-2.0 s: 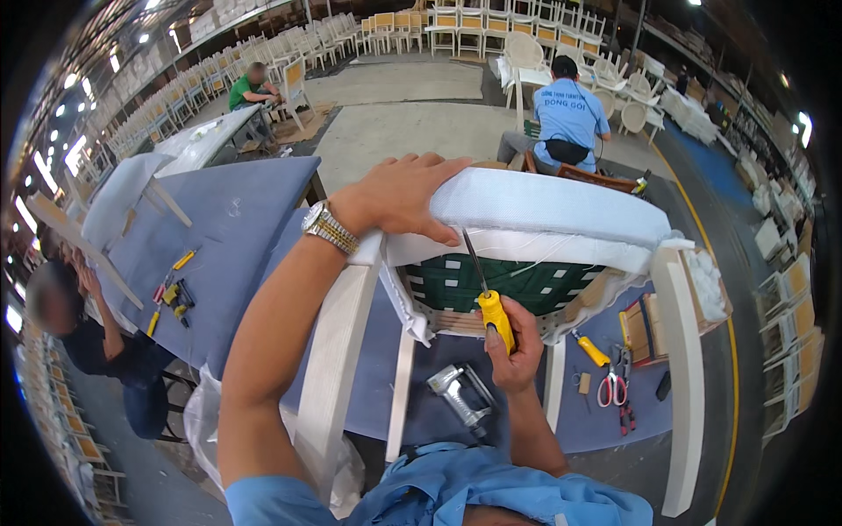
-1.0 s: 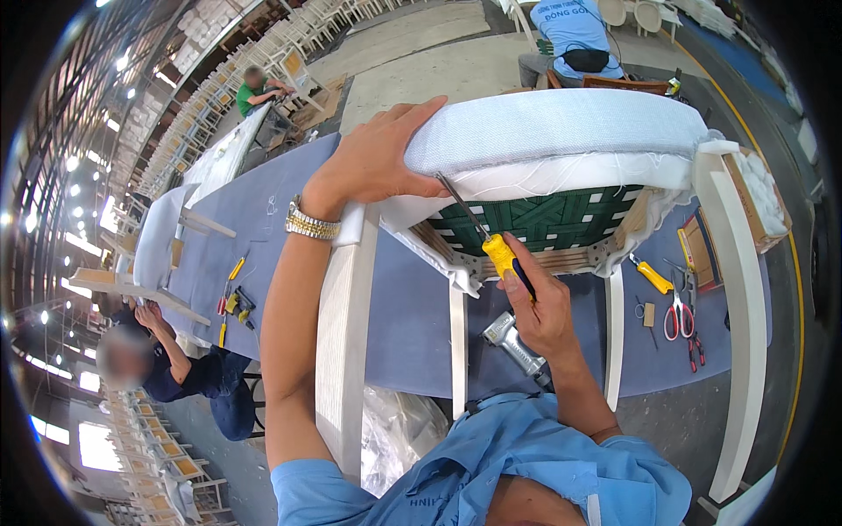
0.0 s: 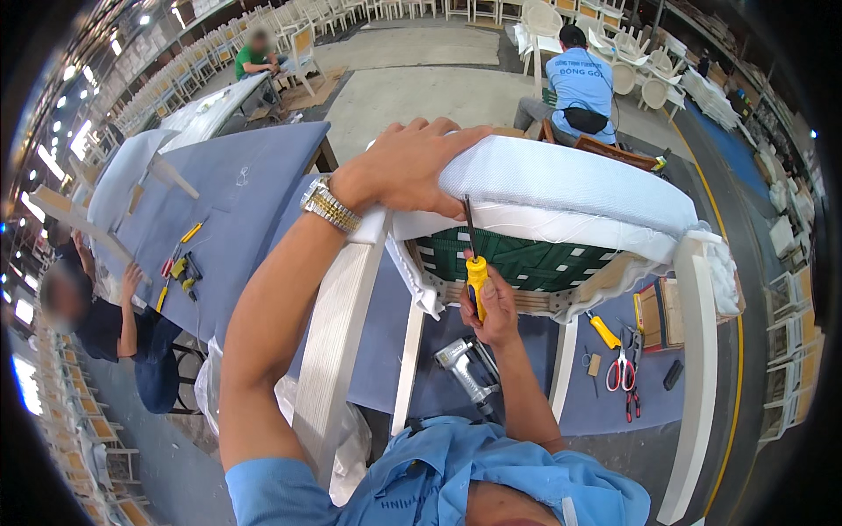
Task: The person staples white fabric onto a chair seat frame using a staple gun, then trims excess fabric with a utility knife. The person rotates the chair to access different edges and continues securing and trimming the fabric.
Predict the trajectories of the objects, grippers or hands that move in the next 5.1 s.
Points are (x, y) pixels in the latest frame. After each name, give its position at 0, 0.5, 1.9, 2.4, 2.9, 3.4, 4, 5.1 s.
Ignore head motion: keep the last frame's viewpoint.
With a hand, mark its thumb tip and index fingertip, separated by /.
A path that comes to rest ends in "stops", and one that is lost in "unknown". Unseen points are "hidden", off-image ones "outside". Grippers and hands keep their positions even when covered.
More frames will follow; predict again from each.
white wooden chair with upholstered seat: (533, 243) (535, 244) (556, 245) (551, 238) (571, 263) (566, 283) (500, 314) (545, 249)
yellow-handled screwdriver: (476, 270) (488, 262) (481, 249) (505, 268) (592, 469) (604, 383) (609, 375) (609, 375)
silver pneumatic staple gun: (468, 372) (468, 372) (468, 372) (468, 372) (468, 372) (468, 372) (471, 364) (528, 308)
left hand: (453, 214)/(482, 132) (450, 204)/(486, 136) (441, 210)/(477, 136) (454, 214)/(486, 124) (397, 395)/(417, 320) (338, 369)/(352, 349) (329, 443)/(370, 421) (520, 141)/(529, 166)
right hand: (488, 284)/(465, 257) (488, 279)/(488, 256) (473, 242)/(454, 268) (518, 258)/(469, 267) (595, 470)/(592, 463) (596, 388)/(610, 382) (465, 374)/(476, 348) (492, 294)/(517, 286)

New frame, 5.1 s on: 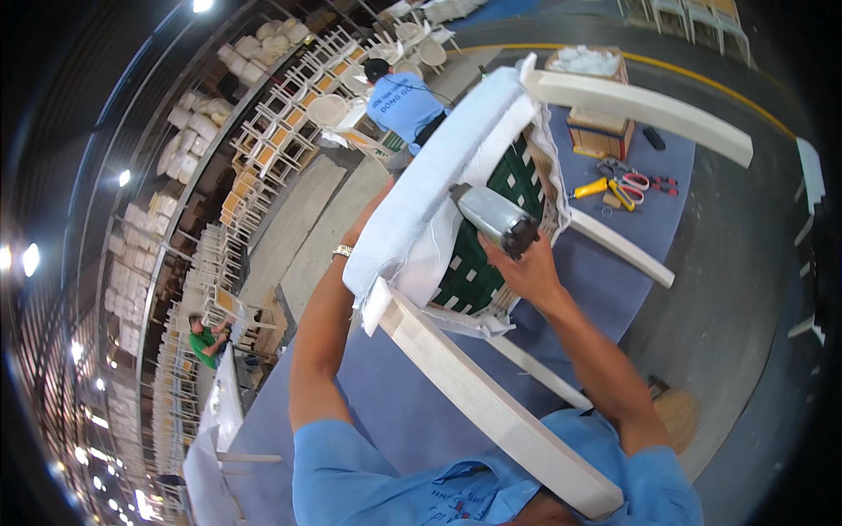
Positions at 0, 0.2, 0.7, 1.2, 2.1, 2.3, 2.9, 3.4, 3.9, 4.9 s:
white wooden chair with upholstered seat: (487, 204) (476, 211) (480, 204) (485, 204) (469, 209) (470, 199) (473, 207) (479, 203) (469, 196) (466, 208)
silver pneumatic staple gun: (495, 218) (491, 220) (490, 225) (466, 255) (483, 234) (469, 236) (449, 265) (440, 277) (468, 257) (436, 280)
left hand: (395, 177)/(418, 183) (386, 184)/(409, 196) (424, 223)/(398, 173) (416, 241)/(397, 171) (351, 180)/(356, 165) (387, 204)/(386, 194) (407, 247)/(385, 179) (401, 253)/(390, 177) (369, 208)/(371, 194) (397, 261)/(379, 190)
right hand: (483, 247)/(487, 227) (479, 250)/(483, 226) (472, 256)/(481, 227) (475, 287)/(467, 245) (472, 269)/(482, 237) (462, 267)/(471, 234) (465, 293)/(452, 253) (458, 300)/(443, 262) (462, 286)/(471, 256) (450, 306)/(438, 272)

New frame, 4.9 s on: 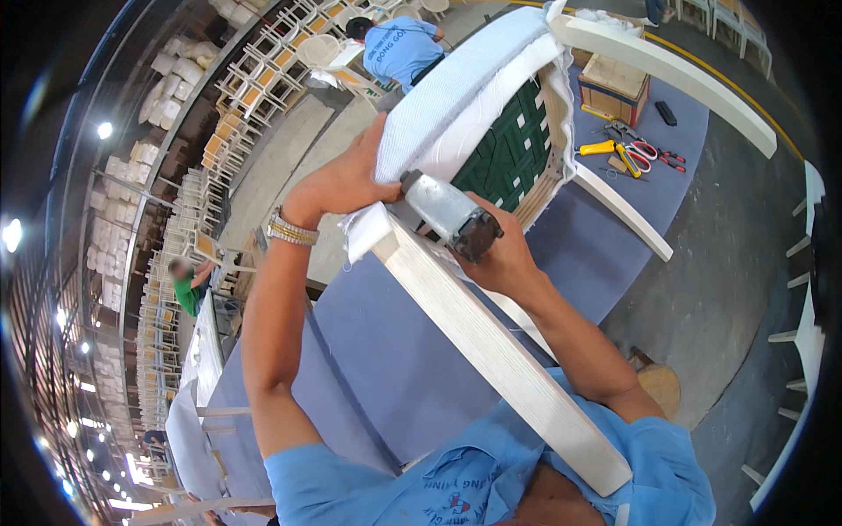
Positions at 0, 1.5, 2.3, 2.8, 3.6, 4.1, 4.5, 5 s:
white wooden chair with upholstered seat: (484, 138) (484, 143) (481, 142) (488, 136) (474, 164) (479, 152) (495, 130) (503, 114)
silver pneumatic staple gun: (449, 213) (444, 227) (433, 232) (494, 239) (563, 269) stops
left hand: (398, 192)/(382, 114) (420, 138)/(402, 105) (419, 135)/(401, 101) (408, 157)/(392, 116) (513, 292)/(506, 270) (435, 337)/(466, 271) (440, 284)/(464, 259) (377, 144)/(314, 135)
right hand: (455, 247)/(446, 206) (444, 262)/(442, 213) (444, 263)/(435, 219) (503, 274)/(500, 236) (290, 119)/(268, 85) (358, 208)/(345, 173) (371, 104)/(336, 93) (410, 21)/(407, 36)

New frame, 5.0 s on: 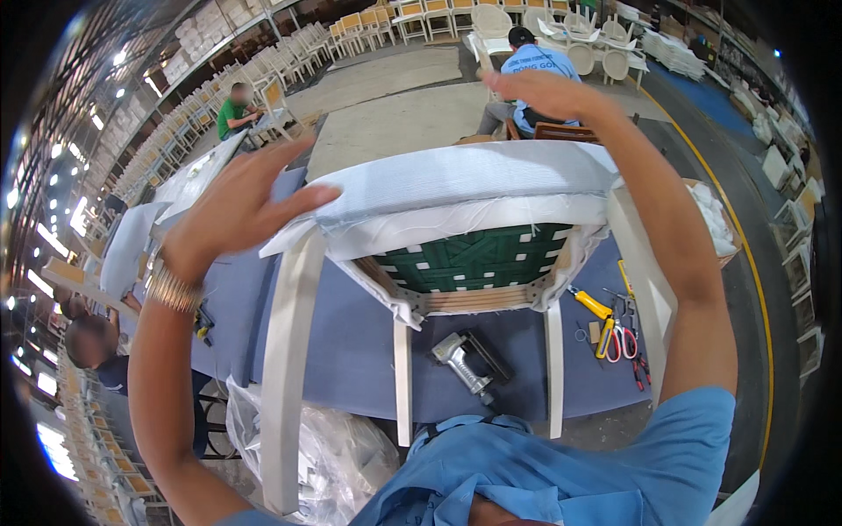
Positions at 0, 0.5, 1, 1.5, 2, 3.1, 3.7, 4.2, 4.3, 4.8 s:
white wooden chair with upholstered seat: (467, 237) (453, 236) (455, 240) (478, 234) (498, 228) (469, 245) (490, 244) (486, 247) (475, 246) (475, 246)
left hand: (323, 194)/(306, 141) (405, 233)/(363, 173) (398, 230)/(362, 168) (399, 224)/(363, 153) (472, 213)/(454, 134) (455, 218)/(415, 147) (437, 232)/(413, 147) (449, 234)/(439, 148) (493, 293)/(509, 213) (498, 360)/(496, 319)
right hand: (489, 79)/(495, 85) (386, 78)/(406, 65) (436, 175)/(435, 141) (495, 185)/(485, 146) (570, 88)/(544, 66) (539, 233)/(481, 162) (506, 154)/(484, 147) (547, 73)/(518, 52) (556, 59)/(531, 37) (514, 108)/(495, 84)

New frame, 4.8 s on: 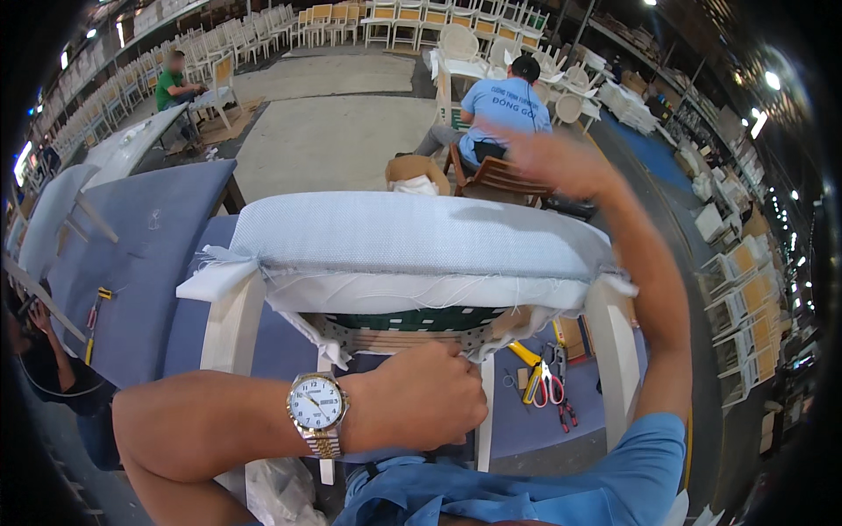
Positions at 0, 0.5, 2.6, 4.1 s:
white wooden chair with upholstered seat: (414, 302) (414, 302) (414, 302) (407, 285)
left hand: (451, 438)/(448, 396) (428, 418)/(414, 381) (409, 455)/(416, 409) (310, 99)/(319, 77)
right hand: (507, 166)/(482, 126) (532, 339)/(467, 238) unknown

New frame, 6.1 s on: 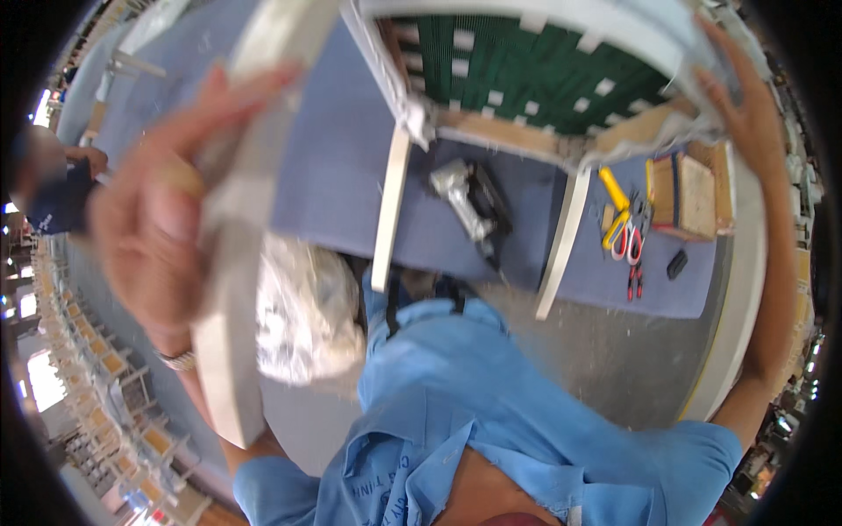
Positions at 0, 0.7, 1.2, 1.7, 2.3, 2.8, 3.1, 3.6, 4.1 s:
white wooden chair with upholstered seat: (526, 59) (528, 58) (528, 41) (528, 41) (546, 24) (545, 23) (550, 15) (509, 3) (496, 2)
silver pneumatic staple gun: (468, 201) (473, 203) (477, 205) (456, 195) (463, 105) (372, 14) (366, 15) (449, 98) (407, 69)
left hand: (161, 197)/(254, 102) (279, 406)/(261, 358) (121, 48)/outside outside outside outside outside outside unknown

